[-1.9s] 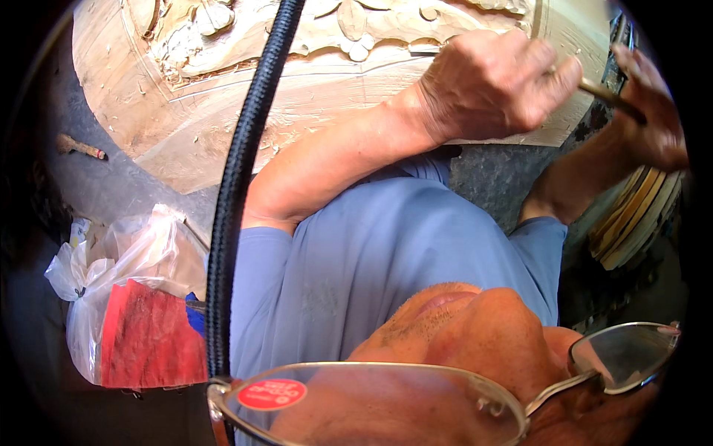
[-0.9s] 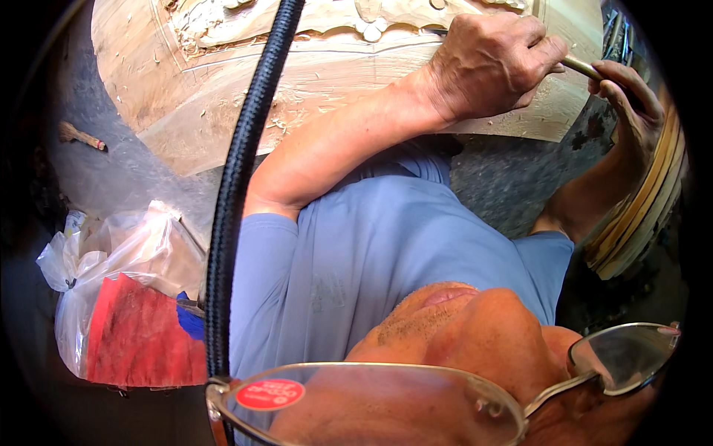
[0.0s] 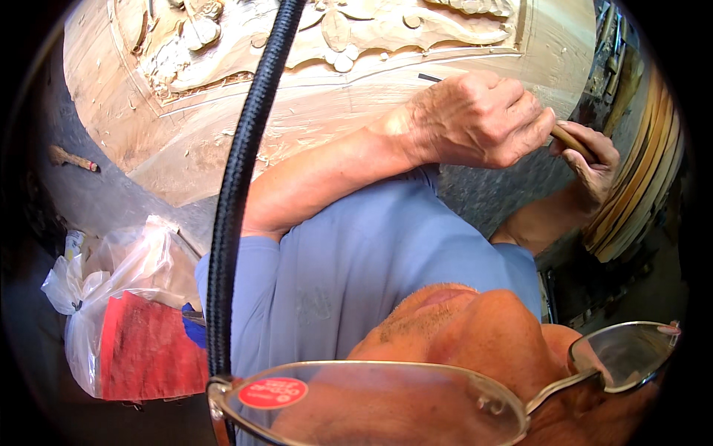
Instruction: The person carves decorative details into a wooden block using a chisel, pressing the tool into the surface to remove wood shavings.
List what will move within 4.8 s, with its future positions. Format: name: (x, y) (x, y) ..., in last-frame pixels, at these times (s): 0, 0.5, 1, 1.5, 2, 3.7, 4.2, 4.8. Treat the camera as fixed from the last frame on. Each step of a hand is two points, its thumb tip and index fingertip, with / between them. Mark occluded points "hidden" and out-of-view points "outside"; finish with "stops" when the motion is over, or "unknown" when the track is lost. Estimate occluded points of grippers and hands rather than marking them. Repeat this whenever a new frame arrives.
wood-handled carving chisel: (513, 109) (534, 92) (593, 45) hidden hidden hidden hidden (565, 164)
left hand: (517, 123)/(544, 112) (472, 129)/(493, 115) (444, 124)/(469, 117) (438, 118)/(447, 113) (439, 116)/(448, 113) (464, 158)/(468, 127) (447, 153)/(457, 137) (495, 151)/(529, 98)
right hand: (565, 152)/(562, 120) (576, 145)/(565, 115) (620, 121)/(618, 96) unknown

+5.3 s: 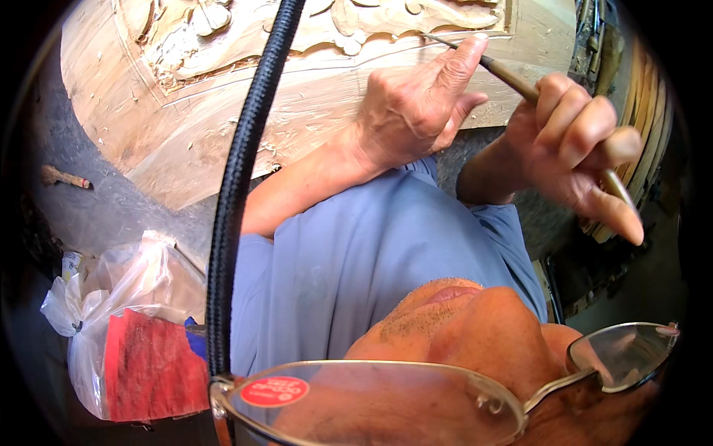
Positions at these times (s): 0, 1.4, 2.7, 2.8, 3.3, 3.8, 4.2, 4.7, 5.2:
wood-handled carving chisel: (521, 87) (309, 61) (314, 63) (312, 61) (308, 61) (304, 59) (304, 57) (316, 107) (321, 114)
left hand: (475, 98)/(483, 35) (321, 188)/(291, 30) (296, 201)/(275, 75) (291, 203)/(272, 80) (290, 200)/(275, 88) (307, 184)/(289, 81) (307, 180)/(289, 80) (307, 267)/(287, 124) (328, 259)/(306, 120)
right hand: (633, 250)/(597, 165) (203, 172)/(206, 133) (216, 162)/(209, 130) (215, 159)/(212, 129) (208, 137)/(208, 122) (204, 129)/(201, 115) (212, 127)/(209, 109) (197, 244)/(211, 213) (206, 255)/(215, 228)

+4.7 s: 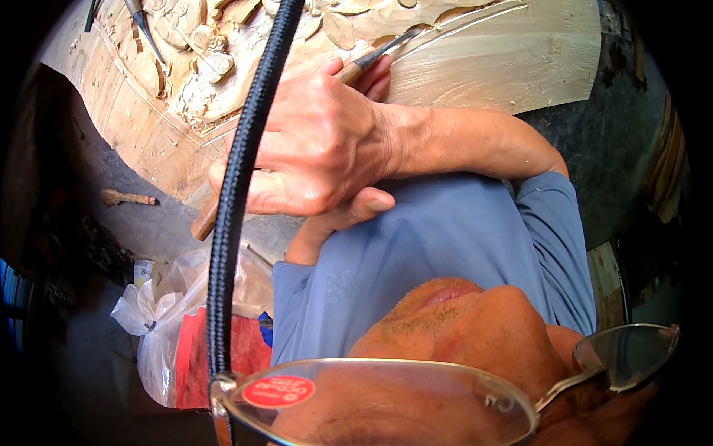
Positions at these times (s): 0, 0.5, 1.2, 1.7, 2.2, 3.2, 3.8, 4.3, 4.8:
wood-handled carving chisel: (339, 80) (343, 85) (347, 77) (351, 69) (345, 79) (344, 88) (349, 87) (351, 69) (426, 115)
left hand: (348, 213)/(329, 104) (367, 206)/(345, 98) (384, 205)/(358, 98) unknown
right hand: (252, 195)/(261, 168) (259, 203)/(264, 178) (259, 193)/(272, 165) (273, 177)/(268, 151) (280, 179)/(272, 156) (288, 213)/(277, 184) (268, 224)/(268, 186) (280, 182)/(264, 151) (306, 135)/(294, 126)

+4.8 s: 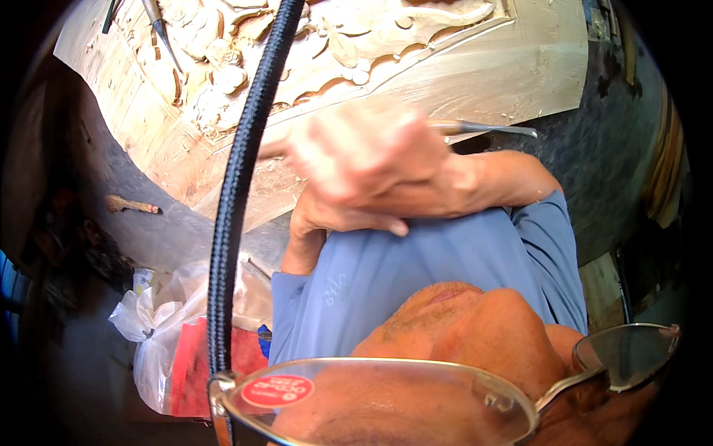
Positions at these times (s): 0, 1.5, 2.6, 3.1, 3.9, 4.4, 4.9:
wood-handled carving chisel: (423, 129) (531, 87) (523, 74) (528, 61) (549, 102) (550, 95) (540, 87)
left hand: (388, 210)/(371, 130) (509, 170)/(478, 56) (510, 168)/(469, 52) (505, 162)/(468, 44) (510, 161)/(489, 59) (504, 157)/(489, 57) (503, 156)/(478, 53)
right hand: (307, 149)/(296, 139) (649, 324)/(604, 183) (666, 287)/(613, 158) unknown

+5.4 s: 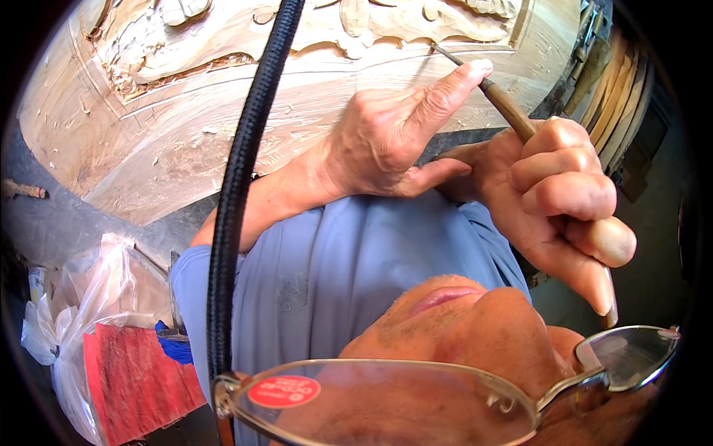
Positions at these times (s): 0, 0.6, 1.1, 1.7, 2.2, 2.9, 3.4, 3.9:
wood-handled carving chisel: (525, 128) (513, 133) (495, 145) (547, 143) (547, 119) (551, 94) (555, 109) (546, 108)
left hand: (457, 165)/(472, 69) (447, 135)/(473, 70) (443, 131)/(472, 79) (459, 152)/(503, 87) (459, 152)/(490, 74) (456, 150)/(491, 60) (455, 147)/(504, 68) (458, 146)/(491, 65)
right hand: (595, 318)/(572, 230) (582, 290)/(553, 224) (535, 308)/(521, 240) (596, 311)/(577, 237) (618, 304)/(598, 210) (657, 217)/(609, 165) (654, 216)/(609, 175) (646, 263)/(603, 187)

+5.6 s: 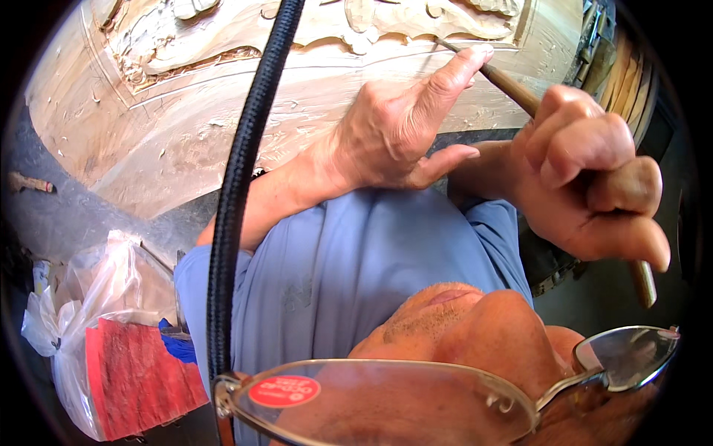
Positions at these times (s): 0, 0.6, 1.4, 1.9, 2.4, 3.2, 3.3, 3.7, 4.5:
wood-handled carving chisel: (528, 103) (533, 124) (546, 134) (543, 124) (538, 123) (569, 104) (576, 141) (567, 153) (557, 144)
left hand: (467, 146)/(478, 50) (451, 152)/(494, 83) (464, 127)/(499, 73) (468, 124)/(501, 68) (466, 126)/(498, 68) (484, 135)/(511, 52) (486, 143)/(525, 70) (483, 143)/(515, 82) (479, 135)/(502, 77)
right hand: (647, 268)/(592, 195) (629, 220)/(588, 188) (628, 251)/(589, 212) (632, 240)/(593, 203) (633, 246)/(593, 210) unknown

